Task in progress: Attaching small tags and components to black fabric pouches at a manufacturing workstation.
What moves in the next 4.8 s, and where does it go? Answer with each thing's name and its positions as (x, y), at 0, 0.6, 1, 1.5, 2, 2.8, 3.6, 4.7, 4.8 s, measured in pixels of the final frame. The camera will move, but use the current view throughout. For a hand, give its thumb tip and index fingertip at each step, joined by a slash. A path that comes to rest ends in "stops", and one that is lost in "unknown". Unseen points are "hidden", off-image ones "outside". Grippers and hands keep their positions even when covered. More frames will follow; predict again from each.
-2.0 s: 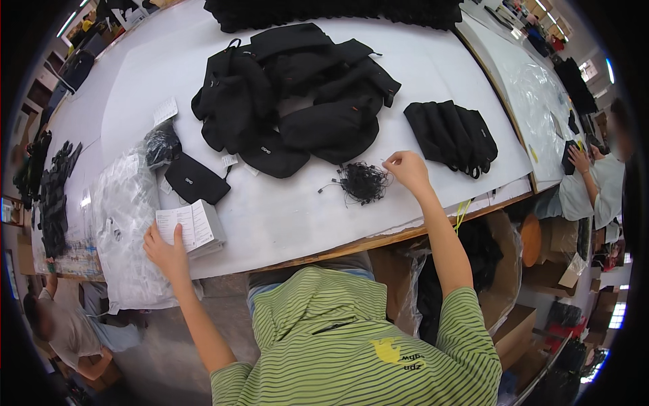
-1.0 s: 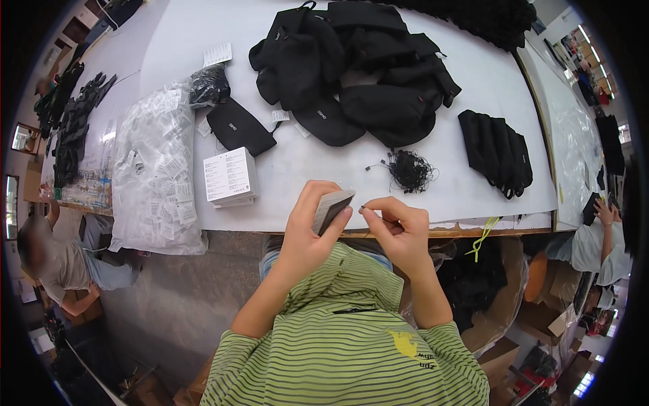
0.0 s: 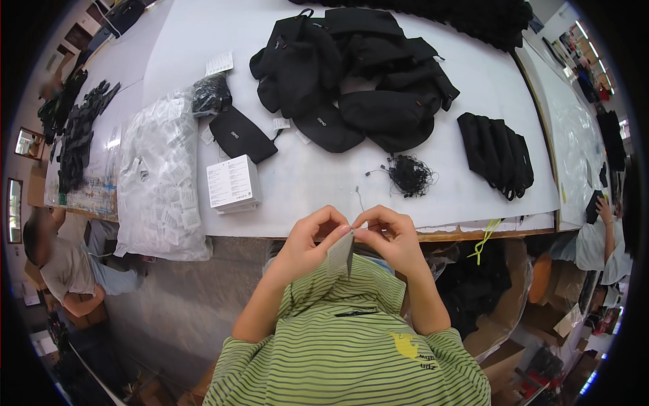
black fabric zip pouch: (383, 112) (370, 110) (376, 142) (370, 143) (363, 156) stops
black and white hang tag: (342, 252) (379, 231) (383, 207) (414, 215) (401, 212) (376, 208) (367, 220) (377, 224) (384, 225)
thin black tag string: (360, 203) (399, 222) (399, 198) (425, 203) (404, 205) (364, 207) (362, 202) hidden hidden
left hand: (347, 227)/(347, 231) (419, 108)/(415, 95) (378, 183)/(368, 179) (375, 197)/(384, 190) (359, 209)/(356, 202) (360, 213)/(359, 209) (356, 208)/(354, 206) (374, 208)/(367, 204) (378, 211)/(371, 210)
right hand: (355, 233)/(359, 228) (395, 232)/(397, 231) (391, 207)/(391, 205) (415, 215)/(418, 215) (372, 207)/(373, 201) (394, 212)/(398, 203) (369, 202)/(366, 198) (389, 185)/(384, 181) (390, 174)/(385, 169)

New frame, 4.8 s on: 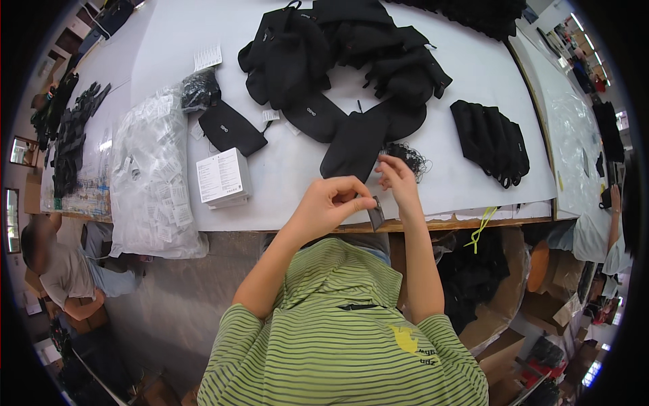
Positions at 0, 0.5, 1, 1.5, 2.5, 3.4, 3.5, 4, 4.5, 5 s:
black fabric zip pouch: (354, 147) (363, 180) (354, 194) (348, 196) (328, 244) (343, 234) (344, 240) (325, 245) (348, 208) (329, 188)
black and white hang tag: (376, 214) hidden hidden hidden (446, 184) (343, 218) hidden hidden hidden hidden
left hand: (369, 201)/(362, 199) (340, 190)/(352, 179) (331, 209)/(340, 196) (334, 219)/(329, 208) (319, 252)/(315, 245) (340, 253)/(339, 239) (341, 254)/(341, 240) (294, 128)/(283, 117) (331, 175)/(327, 166) (337, 205)/(338, 184)
right hand: (382, 162)/(377, 158) (375, 185)/(379, 180) (374, 198)/(379, 195) (377, 232)/(383, 191) (450, 184)/(446, 186) (357, 223)/(360, 221) (350, 241)/(354, 236) (348, 268)/(356, 255) (372, 233)/(372, 220) (361, 223)/(362, 204)

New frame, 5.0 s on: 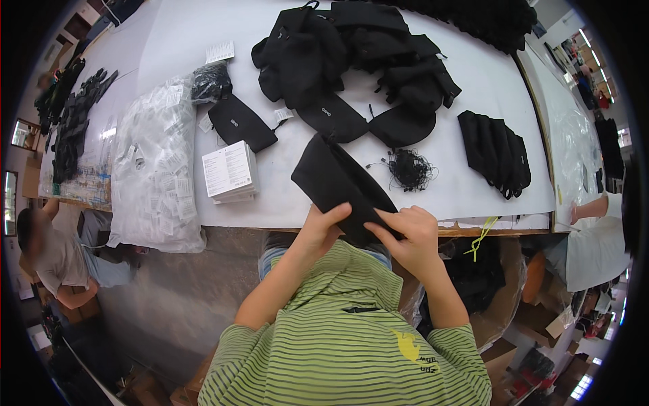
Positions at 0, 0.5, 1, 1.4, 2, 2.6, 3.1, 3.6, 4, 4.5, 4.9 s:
black fabric zip pouch: (343, 188) (364, 207) (360, 212) (331, 198) (359, 215) (369, 220) (367, 235) (364, 240) (362, 243) stops
left hand: (347, 206)/(348, 185) (370, 215)/(367, 192) (365, 208)/(366, 193) (329, 184)/(337, 175) (361, 232)/(363, 212) (355, 227)/(357, 199) (354, 229)/(357, 222) (349, 233)/(353, 222) (349, 236)/(349, 229) (345, 234)/(345, 228) (341, 232)/(343, 226)
right hand: (370, 225)/(372, 206) (403, 195)/(388, 191) (391, 201)/(399, 197) (366, 252)/(375, 243) (397, 200)/(402, 186) (390, 217)/(399, 204) (374, 232)/(379, 220) (372, 233)/(376, 221) (369, 235)/(373, 223) stops

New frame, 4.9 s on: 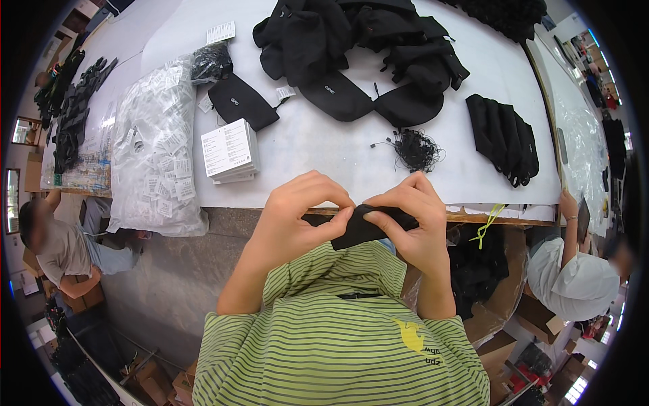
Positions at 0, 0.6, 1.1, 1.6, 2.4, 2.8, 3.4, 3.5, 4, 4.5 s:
left hand: (344, 213)/(346, 205) (351, 213)/(350, 205) (349, 209)/(349, 201) (346, 208)/(347, 203) (345, 207)/(347, 200) (344, 207)/(342, 200) (345, 199)/(348, 204) (343, 201)/(345, 200) (344, 208)/(344, 203) (347, 206)/(343, 202)

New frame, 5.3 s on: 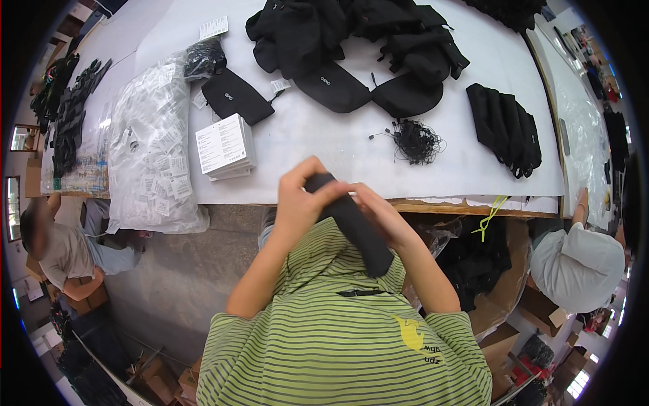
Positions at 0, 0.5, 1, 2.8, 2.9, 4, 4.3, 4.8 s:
black fabric zip pouch: (352, 223) (374, 201) (404, 197) (370, 210) (369, 211) (354, 229) (353, 223) (356, 201)
left hand: (355, 201)/(329, 191) (355, 207)/(352, 159) (379, 194)/(382, 174) (364, 207)/(363, 192) (363, 206)/(362, 192) (346, 213)/(345, 206) (326, 196)/(332, 194) (339, 201)/(336, 184)
right hand: (353, 195)/(342, 196) (404, 193)/(407, 176) (438, 197)/(440, 190) (381, 202)/(385, 190) (380, 203)/(385, 192) (366, 213)/(369, 205) (371, 210)/(373, 203) (376, 207)/(379, 198)

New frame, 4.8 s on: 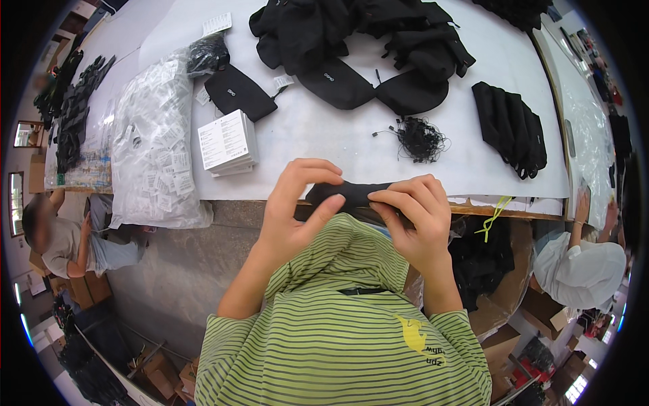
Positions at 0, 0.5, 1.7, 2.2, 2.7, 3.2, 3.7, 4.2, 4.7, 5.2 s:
black fabric zip pouch: (357, 199) (357, 209) (357, 219) (351, 217) (355, 220) (347, 229) (355, 235) (387, 237) (544, 139) (545, 145)
left hand: (339, 198)/(337, 181) (347, 212)/(348, 205) (346, 229)/(353, 196) (340, 229)/(336, 210) (339, 227)/(348, 197) (310, 174)/(319, 157) (332, 250)/(344, 205) (310, 204)/(321, 214) (246, 145)/(247, 139) (225, 136)/(195, 123)
right hand: (377, 205)/(380, 196) (371, 211)/(371, 202) (371, 207)/(374, 200) (366, 226)/(370, 208) (371, 233)/(378, 205) (373, 225)/(379, 209) (382, 219)/(386, 200) (417, 235)/(411, 217) (543, 163)/(550, 146) (440, 142)/(445, 145)

